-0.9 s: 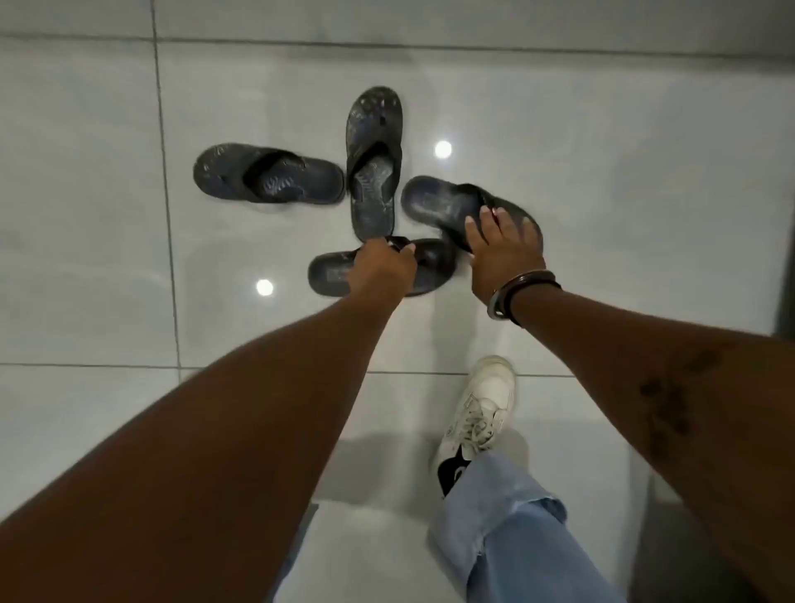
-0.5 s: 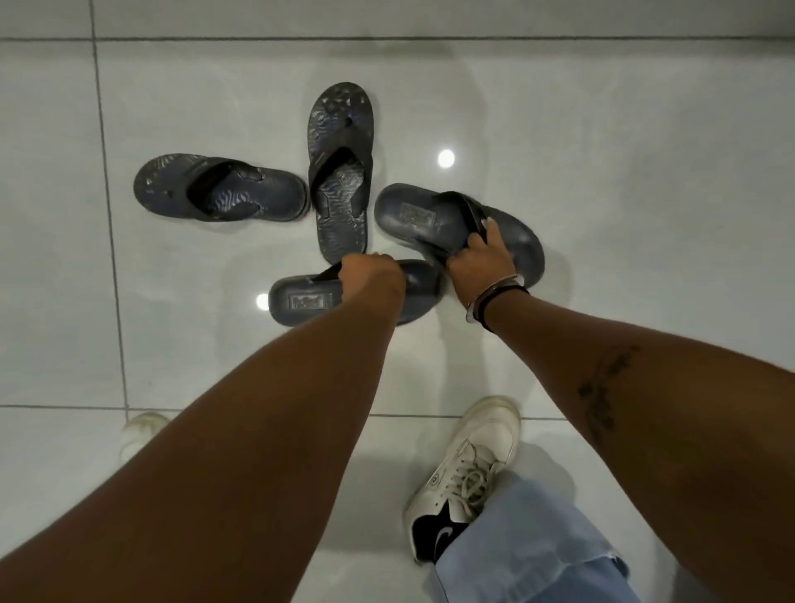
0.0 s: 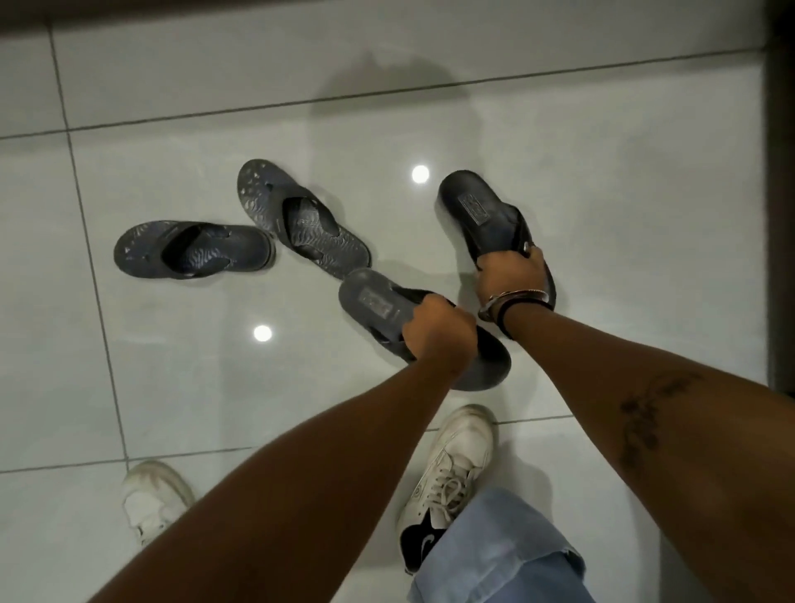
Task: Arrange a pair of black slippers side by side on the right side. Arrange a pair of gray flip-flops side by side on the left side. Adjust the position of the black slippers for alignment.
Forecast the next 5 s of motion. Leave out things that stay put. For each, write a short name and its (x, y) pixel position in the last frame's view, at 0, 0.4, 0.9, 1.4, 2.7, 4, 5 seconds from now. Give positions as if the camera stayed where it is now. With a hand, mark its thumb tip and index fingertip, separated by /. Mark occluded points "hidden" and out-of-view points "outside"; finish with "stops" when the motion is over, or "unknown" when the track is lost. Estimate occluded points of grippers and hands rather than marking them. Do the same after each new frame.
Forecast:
black slipper: (424, 328) (429, 254) (441, 239) stops
black slipper: (499, 242) (511, 251) (512, 238) (512, 238) (512, 238) (514, 206) (531, 172)
gray patterned flip-flop: (303, 220) (303, 220) (303, 220) (311, 221) (196, 266) stops
gray patterned flip-flop: (194, 250) (194, 250) (194, 250) (195, 251) (129, 247) (138, 256) (138, 256)
left hand: (457, 308)/(446, 317) (459, 269)/(455, 273) (407, 258)/(411, 257) (165, 288)/(181, 269) (141, 260)/(148, 263) (376, 256)/(332, 209) (304, 232)/(268, 199)
right hand: (490, 262)/(485, 272) (492, 266)/(488, 273) (443, 251)/(454, 251) (265, 224)/(283, 217) (200, 281)/(192, 273) (475, 230)/(484, 216) (366, 233)/(379, 197)

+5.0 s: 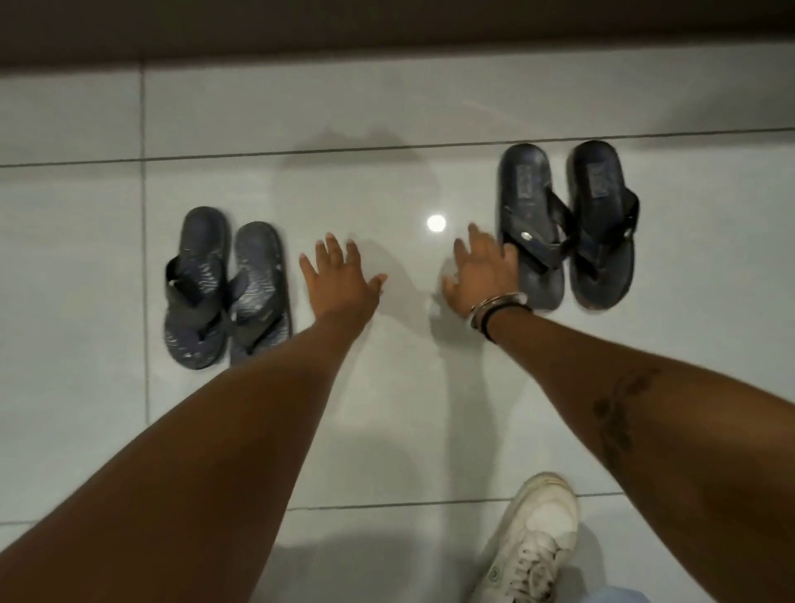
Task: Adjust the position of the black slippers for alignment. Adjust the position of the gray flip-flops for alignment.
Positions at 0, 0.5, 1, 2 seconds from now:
gray patterned flip-flop: (260, 298) (260, 298) (218, 293) (173, 243)
gray patterned flip-flop: (199, 287) (190, 284) (149, 286) (103, 237)
left hand: (383, 273)/(347, 238) (225, 299)/(215, 306) (177, 287)/(178, 291) (142, 216)/(118, 231)
right hand: (447, 278)/(461, 242) (305, 333)/(321, 287) (315, 329)/(324, 287) (323, 331)/(328, 287)

